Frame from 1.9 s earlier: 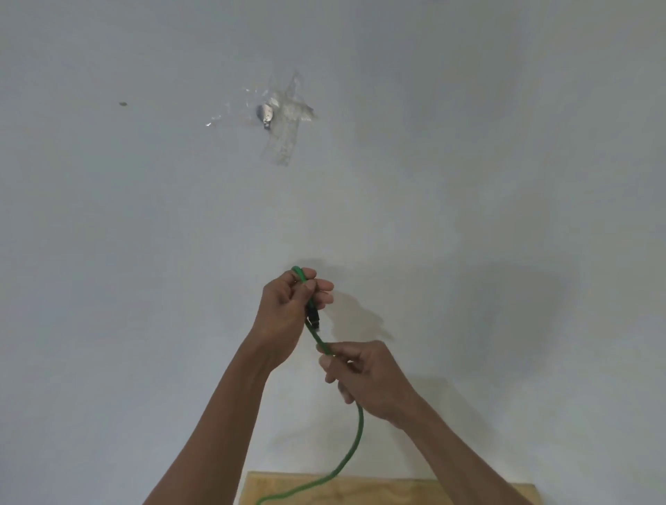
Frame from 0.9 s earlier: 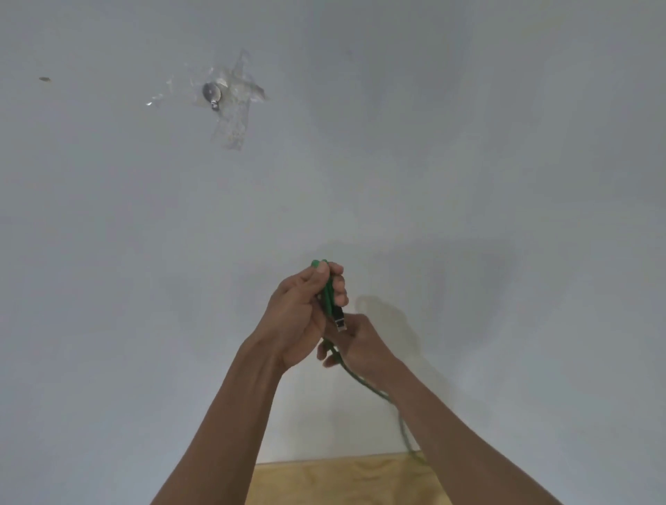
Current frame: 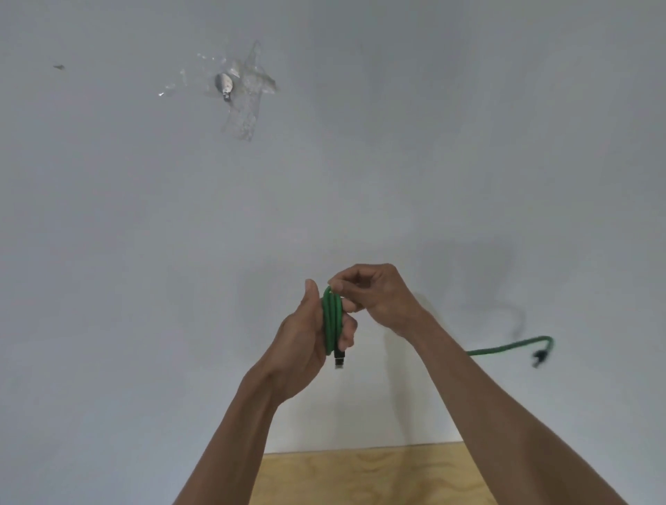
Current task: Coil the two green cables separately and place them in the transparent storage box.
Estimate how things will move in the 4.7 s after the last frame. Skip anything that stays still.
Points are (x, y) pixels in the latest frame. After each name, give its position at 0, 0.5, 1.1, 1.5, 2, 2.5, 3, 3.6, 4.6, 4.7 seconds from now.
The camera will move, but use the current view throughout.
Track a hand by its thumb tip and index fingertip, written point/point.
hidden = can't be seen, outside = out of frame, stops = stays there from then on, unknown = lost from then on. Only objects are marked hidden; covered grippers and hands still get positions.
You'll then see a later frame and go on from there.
green cable: (331, 321) (312, 278) (327, 326) (344, 324) (301, 281) (325, 317) (322, 308) (321, 317) (314, 307) (319, 314)
left hand: (312, 279)/(358, 310) (288, 240)/(335, 260) (307, 276)/(350, 320) (322, 273)/(376, 321) (281, 246)/(323, 266) (306, 273)/(348, 315) (318, 267)/(334, 320) (285, 267)/(297, 317) (290, 272)/(297, 311) (311, 275)/(298, 316)
right hand: (333, 283)/(331, 286) (324, 336)/(312, 332) (323, 297)/(333, 287) (340, 290)/(339, 304) (328, 350)/(319, 345) (339, 300)/(344, 286) (331, 294)/(339, 296) (325, 295)/(318, 299) (303, 315)/(306, 305) (306, 317)/(305, 319)

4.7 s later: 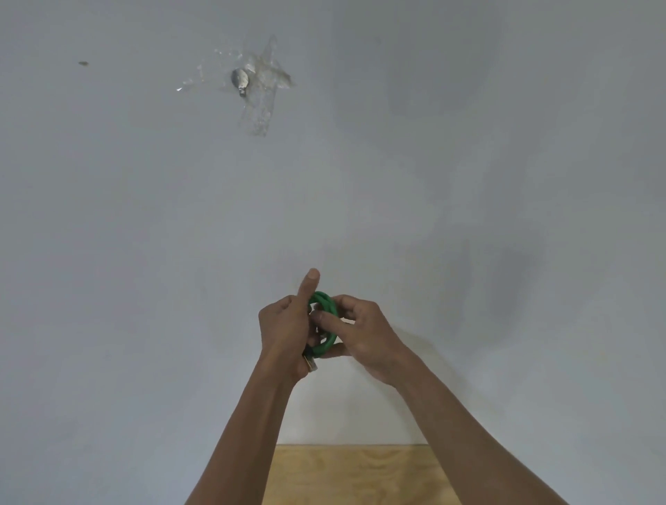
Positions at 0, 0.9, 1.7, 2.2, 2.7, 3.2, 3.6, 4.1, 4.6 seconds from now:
green cable: (328, 311) (341, 328) (329, 336) (318, 341) (295, 375) (289, 449) (305, 486) outside outside
left hand: (321, 272)/(307, 313) (344, 297)/(316, 312) (332, 304)/(316, 331) (300, 317)/(310, 344) (257, 354)/(279, 384) (262, 416)/(280, 445) (266, 448)/(281, 471) outside outside
right hand: (315, 314)/(314, 316) (347, 327)/(334, 332) (325, 340)/(323, 354) (318, 349)/(323, 339) (297, 386)/(307, 370) (293, 452)/(299, 444) (310, 483)/(315, 477) outside outside

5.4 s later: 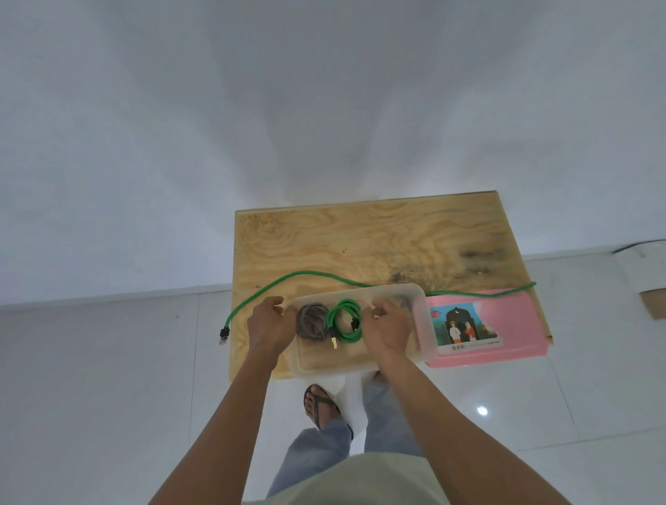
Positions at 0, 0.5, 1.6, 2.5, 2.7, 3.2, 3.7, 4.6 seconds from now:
green cable: (362, 284) (362, 284) (314, 245) (473, 44) hidden outside (502, 5) outside
left hand: (293, 302)/(281, 298) (245, 275)/(242, 274) (217, 268)/(223, 268) outside outside outside outside outside
right hand: (368, 307)/(373, 303) (305, 255)/(307, 249) (244, 247)/(245, 248) outside outside outside outside outside

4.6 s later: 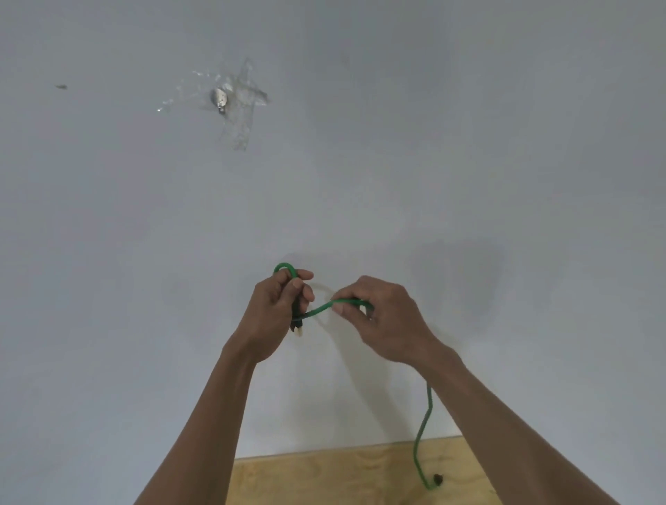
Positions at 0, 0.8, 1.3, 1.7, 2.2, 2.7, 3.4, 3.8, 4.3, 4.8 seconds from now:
green cable: (338, 302) (354, 309) (341, 279) (329, 300) (362, 314) (349, 275) (374, 312) (350, 271) (330, 297) (348, 318)
left hand: (296, 281)/(311, 283) (347, 293)/(374, 305) (341, 253)/(351, 251) (330, 281)/(339, 283) (361, 288)/(382, 307) (351, 251)/(366, 260) (367, 281)/(393, 320) (332, 240)/(372, 263) (322, 263)/(347, 285) (340, 277)/(368, 308)
right hand: (336, 302)/(334, 300) (354, 279)/(352, 275) (349, 315)/(338, 315) (352, 311)/(343, 299) (365, 277)/(365, 271) (353, 320)/(341, 319) (367, 278)/(374, 266) (361, 308)/(363, 318) (354, 313)/(362, 307) (349, 295)/(352, 289)

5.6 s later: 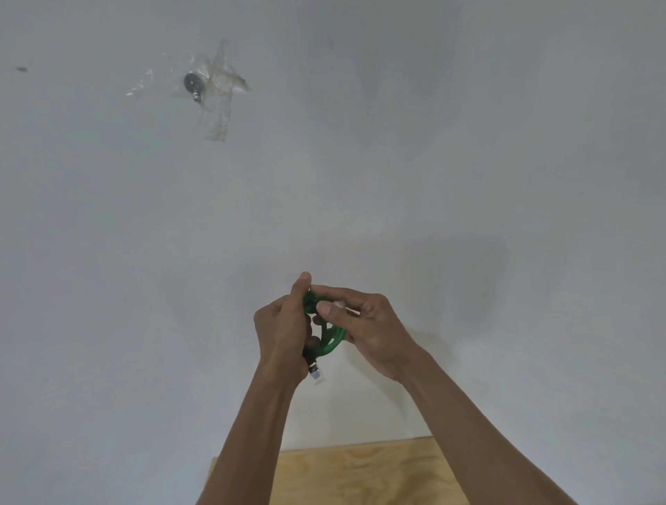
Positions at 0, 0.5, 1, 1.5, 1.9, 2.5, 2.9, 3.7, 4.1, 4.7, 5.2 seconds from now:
green cable: (327, 328) (321, 316) (321, 327) (323, 333) (315, 326) (323, 340) (322, 351) (323, 380) (301, 376) (270, 367) (271, 416)
left hand: (310, 275)/(312, 313) (301, 277)/(308, 312) (306, 281)/(313, 322) (311, 290)/(316, 332) (297, 285)/(300, 335) (310, 295)/(313, 329) (308, 299)/(311, 337) (299, 349)/(313, 375) (297, 370)/(292, 374) (251, 350)/(261, 356) (237, 396)/(262, 406)
right hand: (322, 304)/(311, 287) (316, 319)/(319, 287) (309, 336)/(311, 322) (303, 344)/(309, 329) (309, 332)/(303, 322) (326, 319)/(309, 326) (316, 336)/(316, 325) (322, 377)/(329, 355) (303, 376)/(307, 357) (268, 366)/(277, 347) (253, 409)/(267, 398)

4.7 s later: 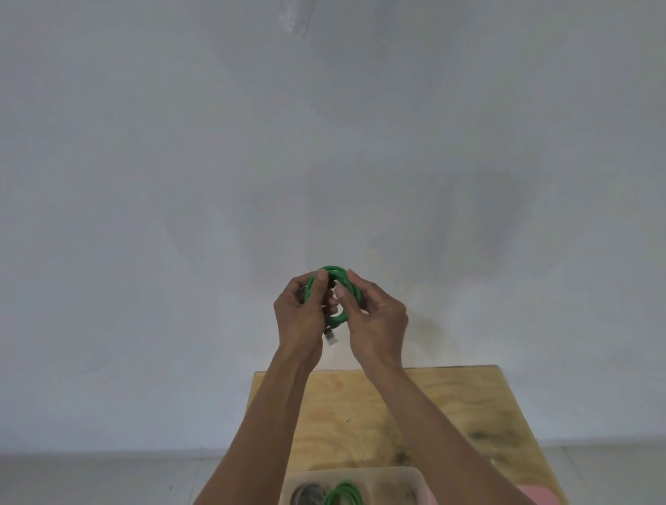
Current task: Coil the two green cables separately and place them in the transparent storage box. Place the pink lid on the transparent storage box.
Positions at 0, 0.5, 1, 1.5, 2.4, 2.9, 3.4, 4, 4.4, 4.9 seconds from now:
green cable: (334, 289) (332, 334) (355, 422) outside outside outside outside stops
pink lid with picture sticker: (533, 496) (533, 496) (533, 496) (533, 496) (533, 496) (533, 496) (533, 496) (533, 496) outside outside
left hand: (320, 272)/(327, 279) (302, 314)/(323, 325) (343, 398)/(348, 408) (304, 486)/(289, 460) outside/(287, 465) (303, 501)/(287, 464) (348, 463)/(329, 439) outside/(450, 497) outside/(455, 499) outside/(478, 472)
right hand: (338, 287)/(346, 270) (320, 326)/(335, 316) (351, 412)/(366, 415) (390, 493)/(407, 497) (399, 498)/(393, 491) (396, 489)/(398, 477) (448, 473)/(450, 455) outside outside outside/(614, 503)

